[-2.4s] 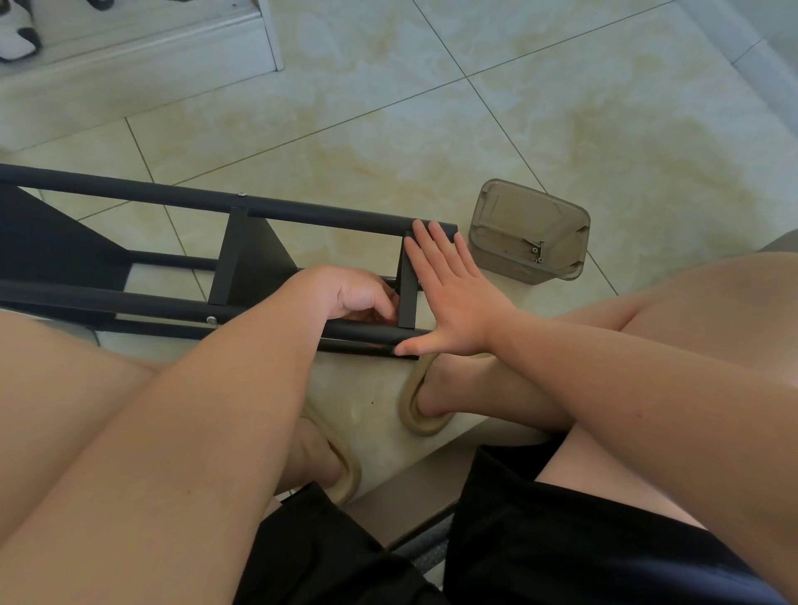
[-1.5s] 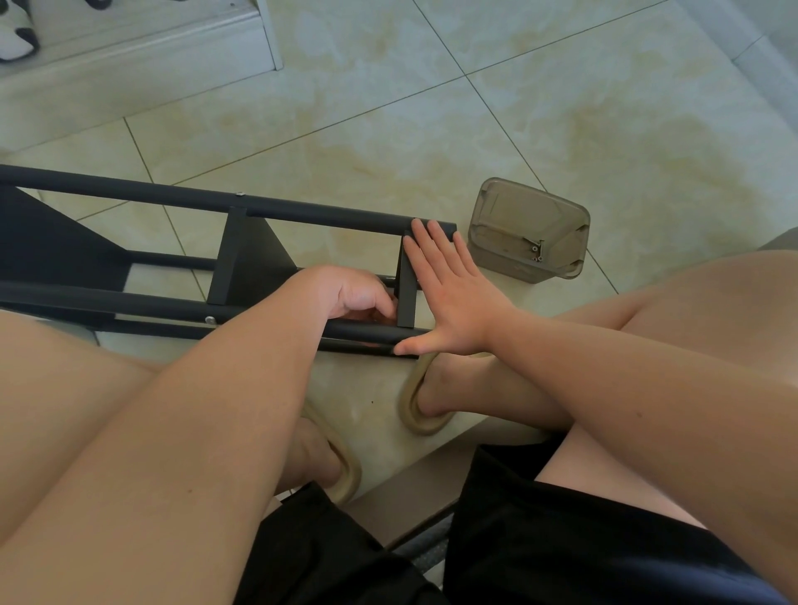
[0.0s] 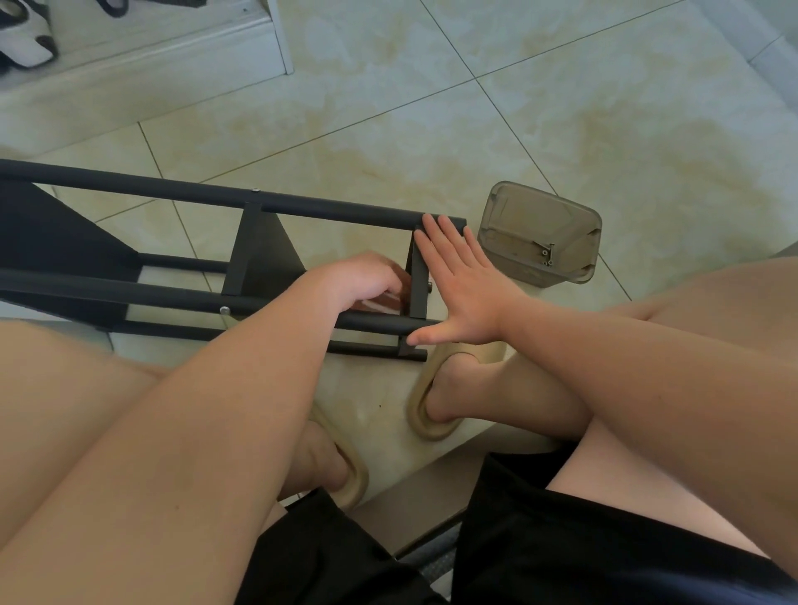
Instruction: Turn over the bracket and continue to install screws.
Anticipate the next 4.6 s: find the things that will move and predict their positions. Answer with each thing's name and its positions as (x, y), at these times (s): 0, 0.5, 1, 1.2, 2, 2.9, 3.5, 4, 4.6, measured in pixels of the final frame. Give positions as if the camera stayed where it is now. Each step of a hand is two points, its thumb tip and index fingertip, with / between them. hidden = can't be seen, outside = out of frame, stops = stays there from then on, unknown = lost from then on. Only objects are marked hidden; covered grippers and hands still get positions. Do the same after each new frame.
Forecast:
black metal shelf rack: (258, 258) (246, 204) (221, 157) (225, 169) (244, 200) (243, 190) (245, 168) (250, 160) (259, 159)
left hand: (398, 294)/(414, 291) (353, 201)/(338, 231) (219, 197)/(184, 143) (184, 208)/(179, 199) (152, 143)/(150, 133) (168, 146)/(171, 129) (372, 158)/(365, 180) (379, 173)/(376, 190) (379, 144)/(368, 143)
right hand: (404, 338)/(420, 231) (402, 227)/(396, 150) (368, 126)/(361, 77) (388, 146)/(388, 128) (369, 78)/(355, 57) (307, 102)/(316, 68) (399, 180)/(395, 160) (396, 186)/(400, 187) (440, 183)/(439, 162)

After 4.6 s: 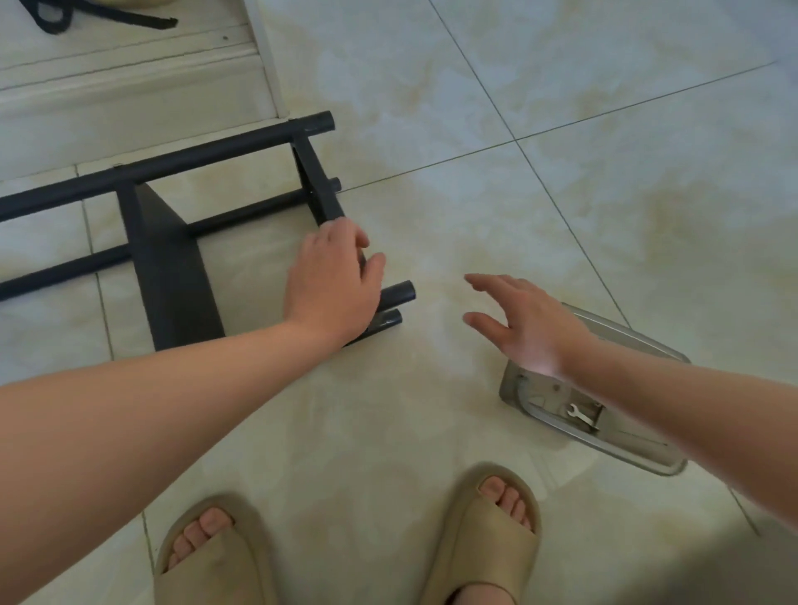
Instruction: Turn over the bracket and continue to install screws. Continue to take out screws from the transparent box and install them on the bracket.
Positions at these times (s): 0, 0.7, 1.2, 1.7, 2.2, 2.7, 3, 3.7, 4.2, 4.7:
black metal shelf rack: (172, 281) (237, 304) (237, 304) (237, 304) (146, 284) (166, 273) stops
small silver screw: hidden hidden hidden (592, 357) (449, 285) (379, 300) (378, 304) (376, 313) stops
left hand: (377, 252)/(362, 247) (530, 409)/(515, 405) (532, 405)/(516, 398) (510, 378)/(517, 359) (343, 265)/(332, 269) (371, 266)/(365, 298) (371, 274)/(364, 300) stops
right hand: (466, 312)/(466, 273) (613, 415)/(598, 411) (613, 405)/(604, 406) (599, 360)/(576, 351) (468, 283)/(460, 283) (400, 304)/(392, 303) (397, 309)/(389, 308) (384, 322)/(377, 319) (379, 319)/(381, 320) (381, 318)/(383, 322)

